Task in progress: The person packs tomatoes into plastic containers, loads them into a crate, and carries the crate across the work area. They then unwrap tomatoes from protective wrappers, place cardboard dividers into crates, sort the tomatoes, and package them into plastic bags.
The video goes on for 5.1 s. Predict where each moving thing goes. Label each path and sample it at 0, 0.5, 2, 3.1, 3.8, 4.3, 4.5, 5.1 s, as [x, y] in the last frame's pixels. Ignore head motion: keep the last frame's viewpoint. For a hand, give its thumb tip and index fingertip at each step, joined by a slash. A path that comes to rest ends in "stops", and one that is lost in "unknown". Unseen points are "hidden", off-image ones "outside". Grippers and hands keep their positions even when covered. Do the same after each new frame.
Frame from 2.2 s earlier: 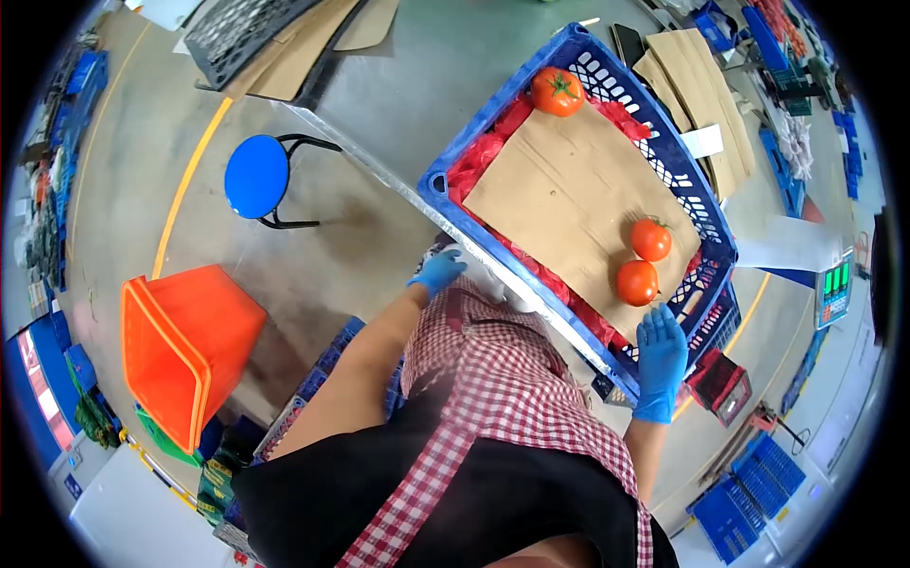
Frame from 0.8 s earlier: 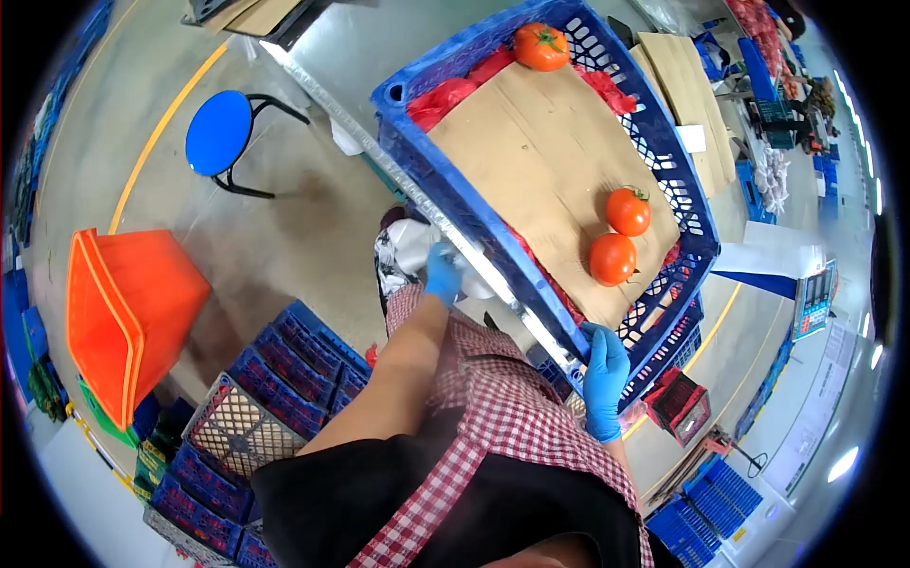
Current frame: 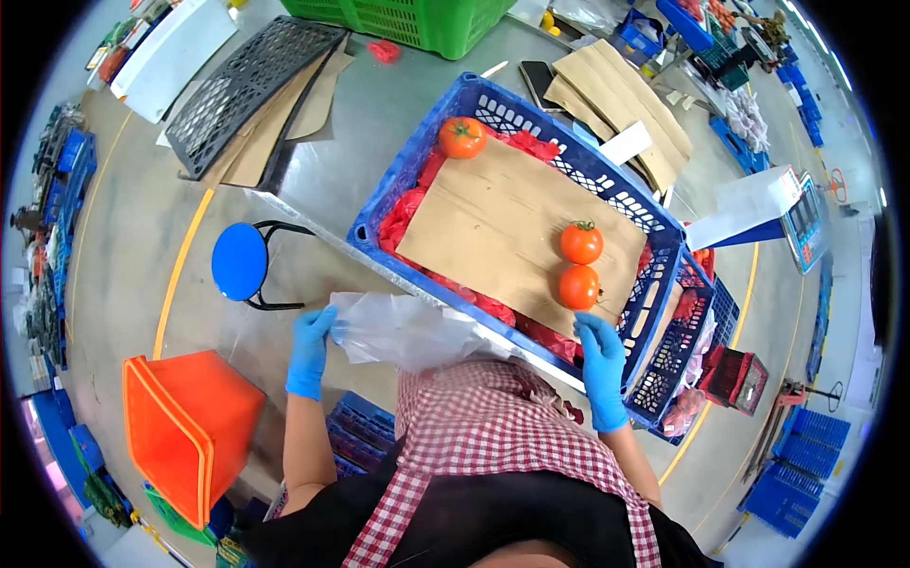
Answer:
translucent plastic bag: [405, 331] [373, 232] [645, 212] [517, 226] [511, 241] [539, 231] [503, 218] [516, 209]
red tomato: [461, 138] hidden [714, 254] [552, 208] stops
red tomato: [580, 243] [580, 243] [580, 243] [580, 243] [580, 243] [580, 243] [580, 243] [642, 291]
red tomato: [577, 287] [577, 287] hidden hidden [590, 274] [541, 247] [512, 233] [512, 233]
left hand: [330, 313]/[335, 323] [356, 334]/[341, 189] [568, 262]/[571, 237] [403, 212]/[407, 232] [398, 203]/[401, 198] [444, 235]/[451, 221] [386, 200]/[388, 187] [458, 282]/[505, 256]
right hand: [582, 331]/[580, 318] [444, 176]/[445, 118] [758, 259]/[709, 208] [579, 255]/[552, 240] [605, 247]/[606, 241] [554, 240]/[531, 229] [654, 280]/[632, 251] [641, 294]/[637, 262]

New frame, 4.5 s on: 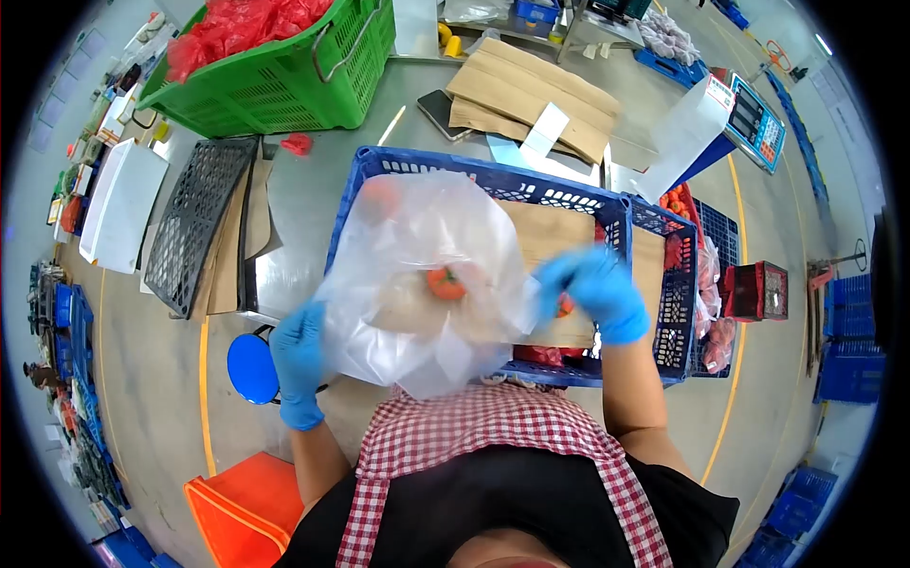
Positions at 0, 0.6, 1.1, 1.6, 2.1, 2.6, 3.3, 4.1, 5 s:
translucent plastic bag: [424, 281] [429, 273] [417, 296] [632, 237] [742, 304] [673, 310] [681, 330] stops
red tomato: [563, 302] [578, 291] [467, 291] [746, 358] hidden hidden hidden hidden hidden
red tomato: [445, 283] [445, 283] [523, 283] [670, 282] [748, 327] [678, 324] hidden hidden hidden
brown cardboard divider sheet: [537, 256] [537, 256] [537, 256] [537, 256] [537, 256] [537, 256] [483, 284] [187, 236] [193, 237]
red plastic wrappers: hidden hidden hidden hidden hidden hidden hidden [479, 263] [506, 264]
red plastic wrappers: hidden hidden hidden hidden hidden hidden hidden [452, 237] [479, 224]
left hand: [319, 311]/[319, 298] [398, 355]/[426, 322] [360, 393]/[378, 377] [483, 43]/outside [771, 222]/[769, 226] [675, 256]/[693, 239] [407, 257]/[383, 231] [180, 293]/[179, 293] [462, 240]/[471, 221]
right hand: [561, 295]/[531, 276] [572, 299]/[564, 266] [455, 274]/[451, 239] [797, 214]/[827, 194] [776, 350]/[801, 336] [703, 345]/[726, 334] [587, 325]/[588, 303] [488, 269]/[501, 234] [533, 261]/[536, 253]

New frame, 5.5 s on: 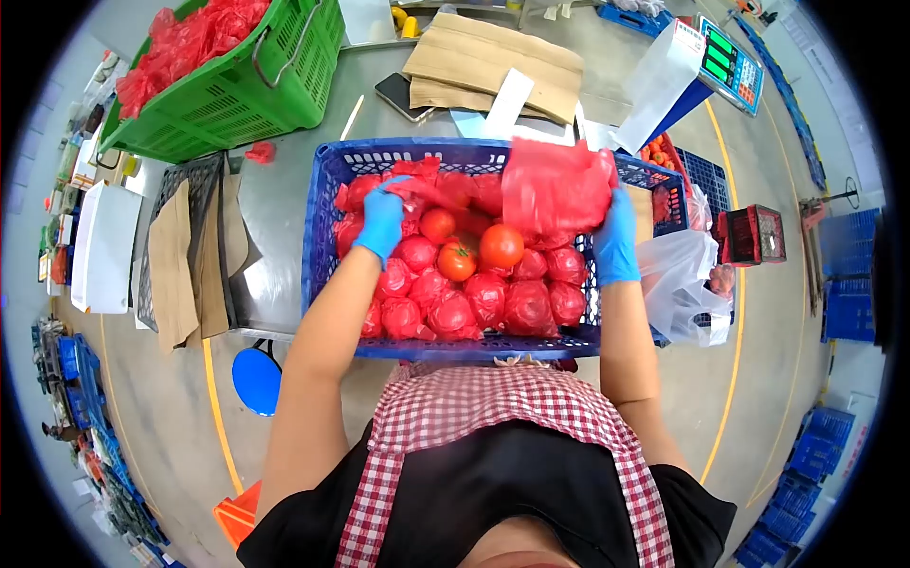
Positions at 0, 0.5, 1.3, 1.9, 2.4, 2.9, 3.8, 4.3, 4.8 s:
red plastic wrappers: [557, 187] [559, 212] [560, 250] [507, 306] [527, 267] [548, 222] [558, 278] [593, 321] [558, 311]
red plastic wrappers: [424, 187] [426, 216] [430, 266] [403, 234] [440, 261] [465, 279] [423, 270] [375, 282] [388, 291]
left hand: [407, 194]/[416, 181] [426, 279]/[424, 241] [431, 267]/[436, 253] [426, 212]/[424, 204] [467, 338]/[456, 316] [460, 278]/[459, 272] [416, 235]/[412, 230] [422, 333]/[431, 303] [403, 256]/[401, 259]
right hand: [604, 189]/[593, 174] [484, 316]/[479, 270] [575, 214]/[565, 207] [489, 258]/[495, 238] [484, 265]/[489, 265] [572, 176]/[566, 168] [565, 223]/[565, 215] [558, 283]/[554, 262] [519, 273]/[520, 272]

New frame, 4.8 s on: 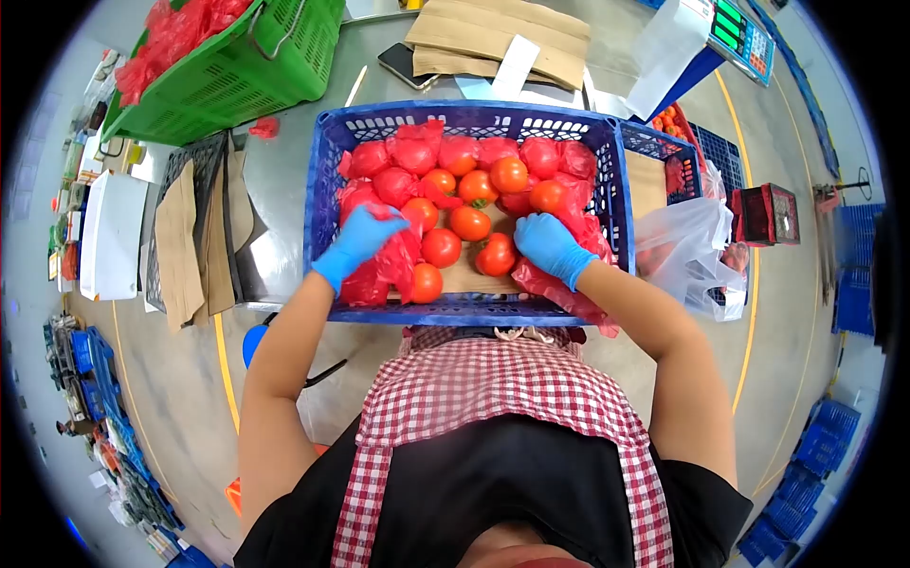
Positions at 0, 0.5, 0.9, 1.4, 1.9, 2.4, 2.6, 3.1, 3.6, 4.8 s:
translucent plastic bag: [688, 256] [688, 256] [688, 256] [688, 256] [688, 256] [688, 256] [688, 256] [688, 256] [688, 256] [713, 214]
red plastic wrappers: [569, 277] [479, 251] [377, 193] [166, 25] hidden hidden hidden hidden hidden hidden
red plastic wrappers: [391, 256] [447, 231] [355, 195] [156, 34] hidden hidden hidden hidden hidden hidden
red tomato: [471, 222] [471, 222] [471, 222] [471, 222] [471, 222] [466, 232] [467, 229] [449, 205] [502, 199] [696, 230]
red tomato: [441, 247] [441, 247] [441, 247] [441, 247] [493, 254] [489, 277] [469, 278] [495, 223] [560, 221] [710, 248]
red tomato: [495, 254] [495, 254] [495, 254] [495, 254] [495, 254] [495, 254] [495, 254] [524, 224] [717, 268] hidden
left hand: [406, 219]/[404, 222] [458, 168]/[493, 158] [334, 134]/[363, 119] [203, 4]/[196, 1] [495, 252]/[483, 204] [505, 303]/[499, 260] [478, 298]/[483, 261] [469, 192]/[495, 193] [611, 241]/[592, 199] [717, 208]/[719, 229]
right hand: [528, 238]/[529, 236] [448, 176]/[457, 174] [385, 94]/[392, 71] [575, 185]/[583, 162] [533, 220]/[535, 165] [528, 200]/[533, 153] [533, 221]/[523, 172] [541, 240]/[524, 179] [747, 277]/[718, 247] [730, 246]/[725, 239]

